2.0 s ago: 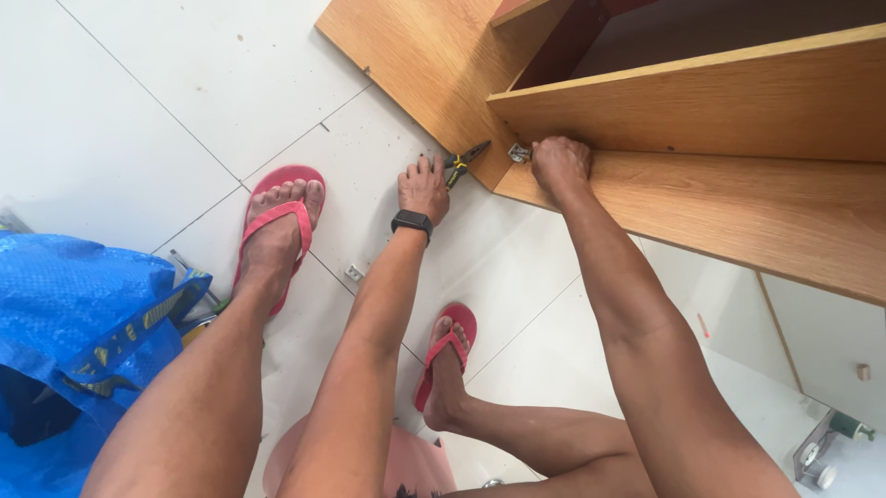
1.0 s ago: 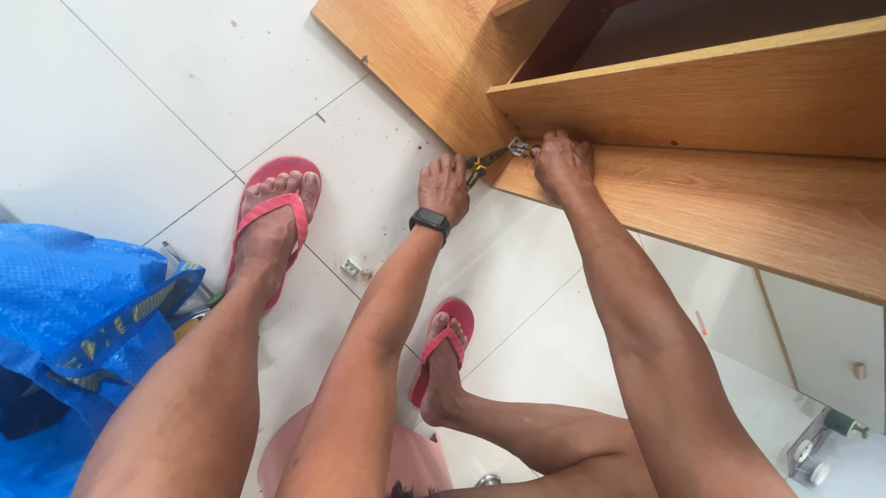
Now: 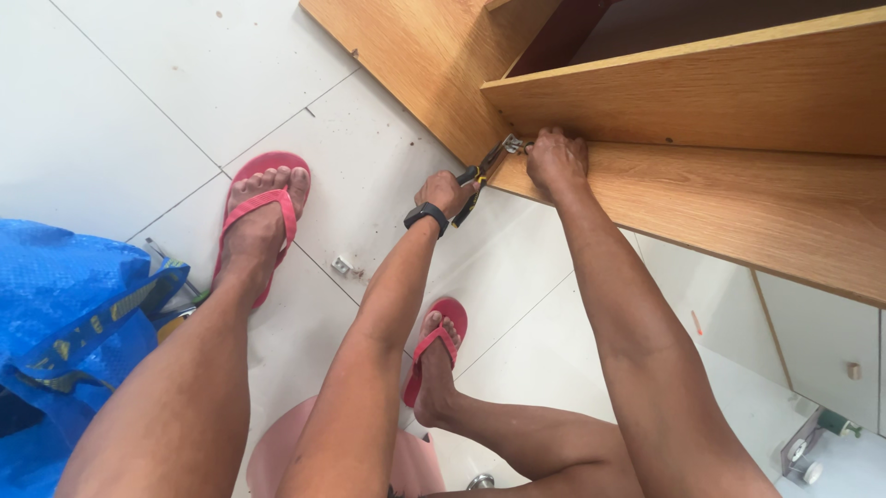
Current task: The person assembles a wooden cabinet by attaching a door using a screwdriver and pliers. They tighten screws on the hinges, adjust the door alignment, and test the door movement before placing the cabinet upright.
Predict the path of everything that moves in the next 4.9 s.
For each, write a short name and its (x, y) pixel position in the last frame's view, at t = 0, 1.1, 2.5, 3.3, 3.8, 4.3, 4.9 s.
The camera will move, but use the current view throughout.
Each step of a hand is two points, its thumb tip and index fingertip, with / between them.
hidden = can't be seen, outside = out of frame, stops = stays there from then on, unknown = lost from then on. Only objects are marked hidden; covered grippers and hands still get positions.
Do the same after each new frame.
left hand: (479, 186)/(458, 195) (494, 198)/(471, 192) (463, 201)/(464, 170) (461, 187)/(465, 156) (458, 182)/(466, 154) (464, 190)/(464, 163) (463, 191)/(463, 164)

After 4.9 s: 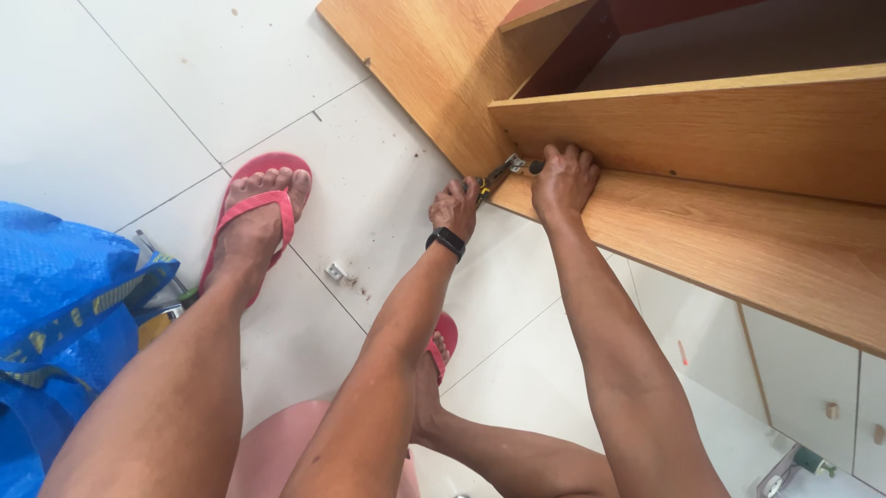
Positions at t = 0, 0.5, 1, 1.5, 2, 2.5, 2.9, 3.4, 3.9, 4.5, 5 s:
right hand: (550, 177)/(546, 162) (552, 163)/(548, 163) (545, 174)/(550, 164) (551, 178)/(559, 161) (548, 179)/(554, 161) (548, 173)/(546, 161) (537, 170)/(548, 163) (536, 171)/(549, 182) (544, 186)/(553, 173) (534, 187)/(548, 161) (544, 167)/(555, 172)

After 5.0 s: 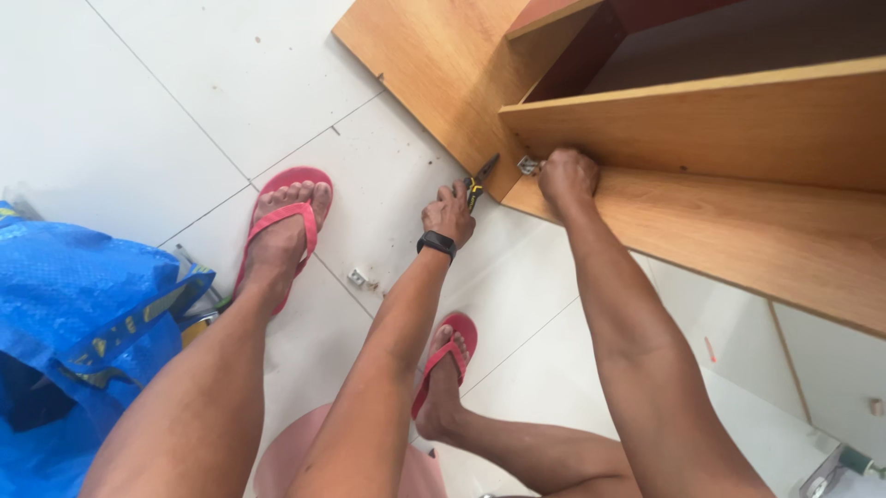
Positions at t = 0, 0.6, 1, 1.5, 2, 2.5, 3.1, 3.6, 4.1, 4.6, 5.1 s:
yellow and black needle-nose pliers: (475, 187) (483, 198) (489, 194) (495, 196) (498, 198) (497, 194) stops
left hand: (463, 215)/(456, 187) (467, 220)/(466, 190) (475, 223)/(474, 192) (481, 218)/(477, 188) (500, 227)/(479, 198) (502, 220)/(487, 198) (499, 216)/(480, 199) stops
right hand: (545, 162)/(556, 167) (550, 174)/(552, 163) (538, 163)/(550, 177) (536, 177)/(551, 169) (530, 169)/(549, 166) (530, 169)/(548, 168) (529, 170)/(547, 169) (538, 183)/(554, 159) (535, 162)/(543, 156) (543, 177)/(549, 150) (541, 157)/(546, 163)

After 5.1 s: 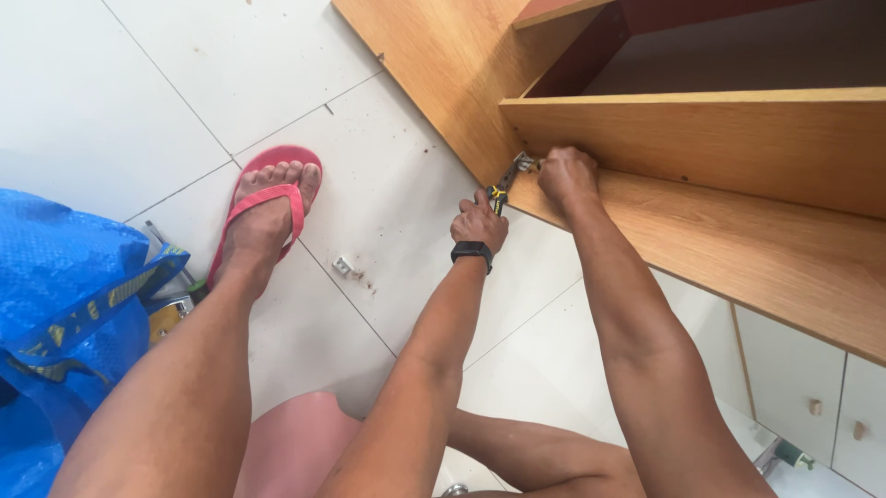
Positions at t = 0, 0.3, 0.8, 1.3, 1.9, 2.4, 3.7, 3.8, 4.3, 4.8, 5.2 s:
yellow and black needle-nose pliers: (497, 194) (467, 184) (455, 177) (457, 177) (455, 176) (455, 175) (451, 171) (451, 166) (460, 161) stops
screwdriver with dark handle: (541, 165) (542, 167) (542, 171) (543, 175) (541, 174) (541, 173) (535, 167) (534, 163) (509, 175) (485, 187) (487, 179)
left hand: (495, 220)/(477, 200) (469, 214)/(452, 196) (444, 208)/(434, 180) (444, 201)/(438, 173) (442, 196)/(437, 168) (440, 198)/(438, 166) (438, 191)/(435, 160) (438, 192)/(435, 159) (481, 208)/(457, 181) (486, 189)/(468, 192) (488, 179)/(470, 185)
right hand: (547, 165)/(551, 171) (548, 178)/(558, 175) (550, 175)/(553, 169) (536, 181)/(552, 188) (535, 182)/(547, 188) (541, 183)/(550, 187) (540, 168)/(551, 170) (533, 164)/(548, 168) (510, 165)/(533, 170) (504, 265)/(522, 228) (497, 264)/(519, 234)

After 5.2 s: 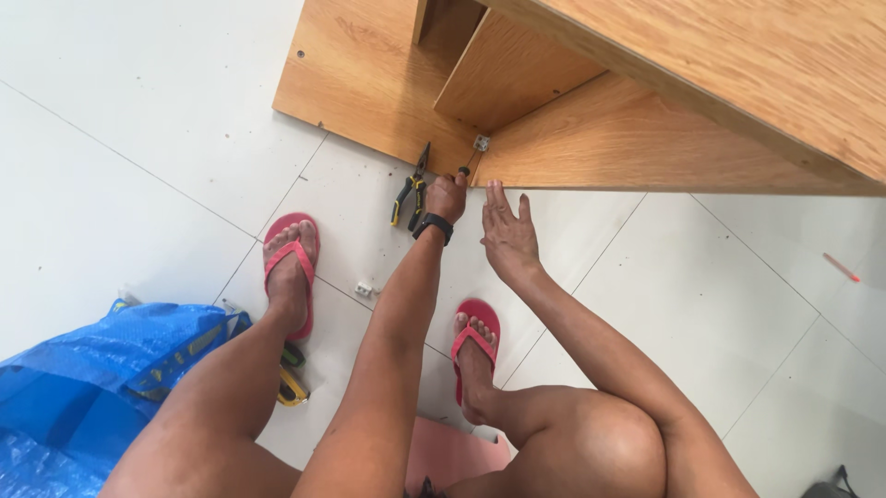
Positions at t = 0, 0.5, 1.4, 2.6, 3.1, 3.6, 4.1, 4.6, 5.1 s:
left hand: (461, 171)/(457, 185) (475, 172)/(465, 173) (467, 130)/(462, 134) (479, 143)/(472, 136) (478, 142)/(469, 134) (488, 135)/(477, 126) (480, 134)/(465, 127) (469, 141)/(460, 137) (347, 137)/(339, 131)
right hand: (484, 236)/(489, 200) (485, 233)/(493, 204) (523, 178)/(529, 171) (519, 185)/(528, 172) (516, 184)/(525, 171) (524, 181)/(533, 167) (515, 182)/(527, 168) (516, 182)/(528, 167) (509, 194)/(521, 177)

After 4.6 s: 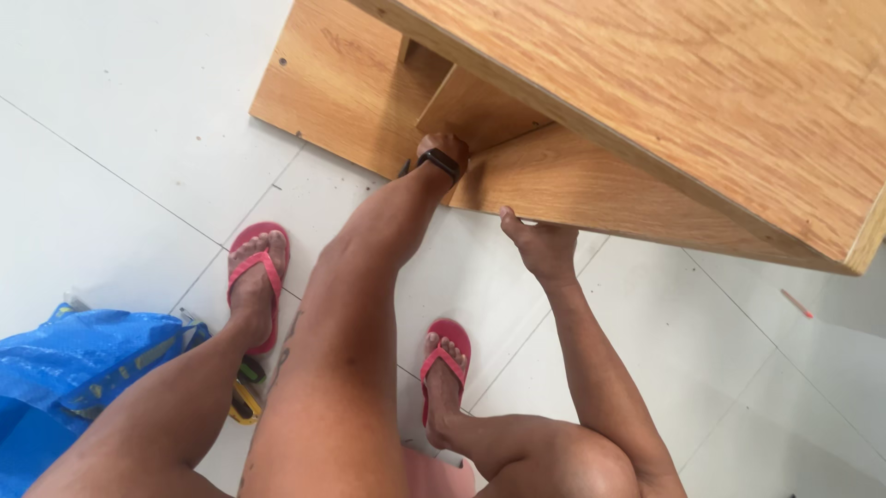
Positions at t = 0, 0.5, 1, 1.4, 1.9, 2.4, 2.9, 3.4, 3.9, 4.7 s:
screwdriver with dark handle: hidden hidden (430, 202) (442, 175) (445, 172) hidden hidden hidden hidden (436, 216)
left hand: (464, 160)/(455, 154) (339, 154)/(332, 147) (436, 205)/(429, 200) (439, 177)/(435, 179) (440, 172)/(438, 173) (487, 160)/(478, 154) (490, 136)/(478, 142) (480, 138)/(476, 140) (492, 156)/(481, 156) (427, 233)/(418, 227)
right hand: (504, 210)/(517, 196) (496, 223)/(509, 206) (504, 211)/(515, 213) (503, 218)/(513, 214) (503, 217)/(514, 207) (498, 220)/(511, 204) (498, 214)/(509, 204) (496, 221)/(511, 203) (499, 217)/(513, 200) (496, 225)/(506, 217)

